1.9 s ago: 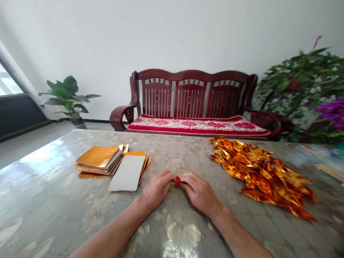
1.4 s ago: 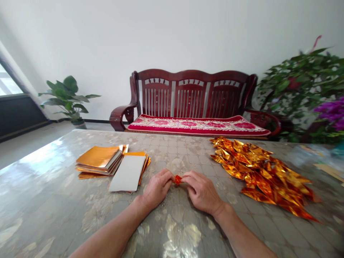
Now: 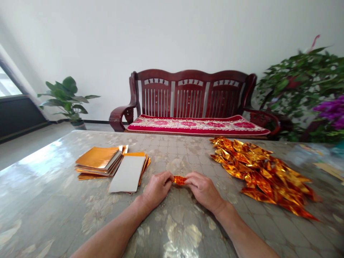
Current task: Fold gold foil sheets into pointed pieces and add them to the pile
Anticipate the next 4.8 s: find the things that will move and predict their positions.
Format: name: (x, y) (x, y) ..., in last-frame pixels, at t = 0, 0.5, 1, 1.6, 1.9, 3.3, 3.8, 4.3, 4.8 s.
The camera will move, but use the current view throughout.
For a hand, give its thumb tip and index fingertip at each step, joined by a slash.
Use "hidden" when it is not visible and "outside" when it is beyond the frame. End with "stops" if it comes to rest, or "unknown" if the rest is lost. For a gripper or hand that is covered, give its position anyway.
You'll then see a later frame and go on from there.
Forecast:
folded gold foil piece: (179, 181) (178, 177) (179, 178) (180, 179) (179, 172) (180, 174) (179, 176) stops
left hand: (168, 182)/(173, 183) (166, 181)/(175, 176) (170, 179)/(174, 180) (171, 181)/(176, 180) (172, 180)/(170, 164) (178, 178)/(181, 173) (181, 177)/(178, 181) (183, 180)/(180, 184) (182, 177)/(179, 181)
right hand: (188, 182)/(183, 185) (190, 181)/(183, 179) (190, 179)/(184, 181) (190, 180)/(183, 181) (191, 178)/(183, 176) (185, 180)/(180, 180) (186, 181)/(182, 181) (188, 181)/(185, 184) (189, 177)/(185, 181)

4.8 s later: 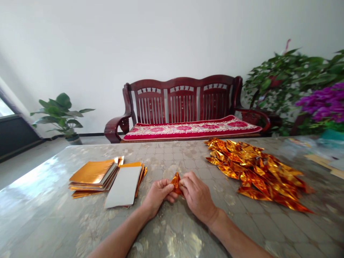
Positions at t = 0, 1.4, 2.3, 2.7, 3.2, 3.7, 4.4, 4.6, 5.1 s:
folded gold foil piece: (176, 183) (176, 179) (176, 184) (175, 187) (175, 190) (175, 191) (175, 184) (175, 183) (175, 181)
left hand: (177, 184)/(175, 188) (162, 181)/(167, 174) (170, 186)/(173, 188) (171, 191)/(174, 194) (172, 192)/(174, 197) (172, 193)/(174, 200) (170, 186)/(172, 189) (168, 185)/(170, 186) (169, 183)/(172, 182)
right hand: (184, 183)/(181, 188) (187, 180)/(184, 183) (185, 185)/(178, 186) (182, 189)/(176, 191) (181, 190)/(174, 194) (181, 192)/(174, 198) (182, 186)/(176, 187) (182, 186)/(177, 187) (186, 184)/(178, 185)

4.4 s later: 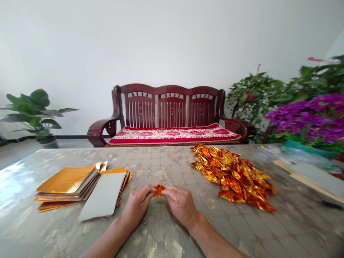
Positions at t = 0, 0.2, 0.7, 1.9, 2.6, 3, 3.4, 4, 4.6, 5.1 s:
folded gold foil piece: (159, 190) (159, 189) (160, 187) (172, 170) (219, 153) (246, 163) (245, 169) hidden hidden hidden
left hand: (154, 192)/(157, 195) (152, 191)/(155, 192) (154, 190)/(156, 188) (149, 184)/(150, 183) (152, 187)/(154, 186) (153, 187)/(155, 188) (153, 188)/(156, 189) (154, 188)/(157, 191) stops
right hand: (167, 192)/(160, 193) (166, 191)/(161, 193) (170, 189)/(163, 190) (182, 178)/(175, 175) (225, 159)/(224, 156) (251, 169)/(251, 168) (248, 173)/(246, 167) (198, 148)/(194, 148) (185, 149)/(186, 145) (183, 149)/(183, 145)

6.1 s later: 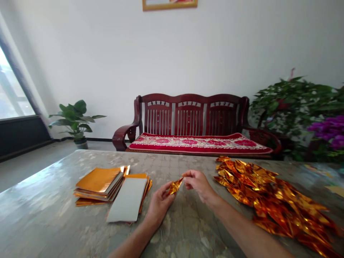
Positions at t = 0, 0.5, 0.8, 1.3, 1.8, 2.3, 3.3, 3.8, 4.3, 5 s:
folded gold foil piece: (175, 187) (177, 192) (178, 191) (178, 193) (186, 180) (202, 169) (253, 171) hidden hidden hidden
left hand: (176, 196)/(174, 182) (176, 197)/(176, 185) (174, 196)/(170, 180) (174, 195)/(172, 185) (173, 196)/(169, 182) (174, 195)/(171, 184) (174, 197)/(173, 190) (174, 198)/(174, 193) (174, 199)/(175, 194) (185, 213)/(192, 209)
right hand: (185, 180)/(182, 177) (188, 192)/(184, 190) (190, 192)/(187, 192) (189, 192)/(187, 192) (197, 187)/(196, 190) (213, 175)/(211, 175) (263, 172)/(260, 171) (254, 192)/(250, 194) (245, 195)/(247, 201) (200, 213)/(202, 222)

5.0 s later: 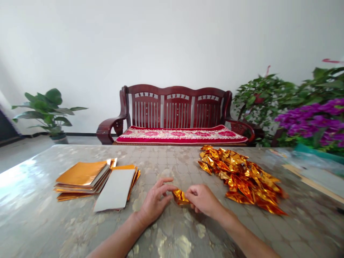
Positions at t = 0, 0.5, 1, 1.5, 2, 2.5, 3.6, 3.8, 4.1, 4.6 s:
folded gold foil piece: (181, 197) (177, 190) (184, 177) (210, 167) hidden hidden hidden hidden hidden hidden
left hand: (171, 195)/(177, 191) (169, 189)/(172, 190) (165, 186)/(163, 173) (165, 186)/(164, 175) (165, 186)/(164, 176) (165, 186)/(165, 178) (164, 187)/(166, 183) (164, 187)/(166, 183) (164, 187)/(166, 183) (168, 189)/(172, 192)
right hand: (185, 194)/(186, 201) (186, 191)/(180, 188) (196, 185)/(190, 184) (219, 169)/(217, 169) (211, 178)/(206, 178) (251, 167)/(246, 164) (259, 173)/(257, 174) (262, 171)/(259, 172) (259, 173)/(257, 172) (208, 177)/(204, 178)

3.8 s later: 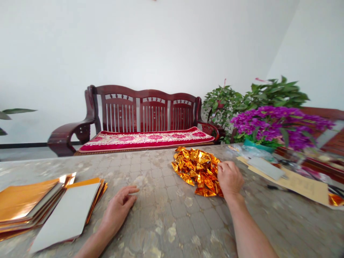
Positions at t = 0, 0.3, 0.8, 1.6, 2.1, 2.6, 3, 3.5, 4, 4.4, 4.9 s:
left hand: (135, 196)/(138, 191) (135, 196)/(138, 192) (137, 198)/(142, 200) (79, 213)/(83, 204) (78, 205)/(79, 208) (75, 213)/(76, 217) (75, 226)/(78, 215) (72, 217)/(73, 223) (71, 215)/(70, 219) (75, 239)/(80, 220) (65, 242)/(79, 218)
right hand: (221, 165)/(219, 166) (219, 167)/(218, 167) (179, 178)/(176, 179) (165, 192)/(163, 196) stops

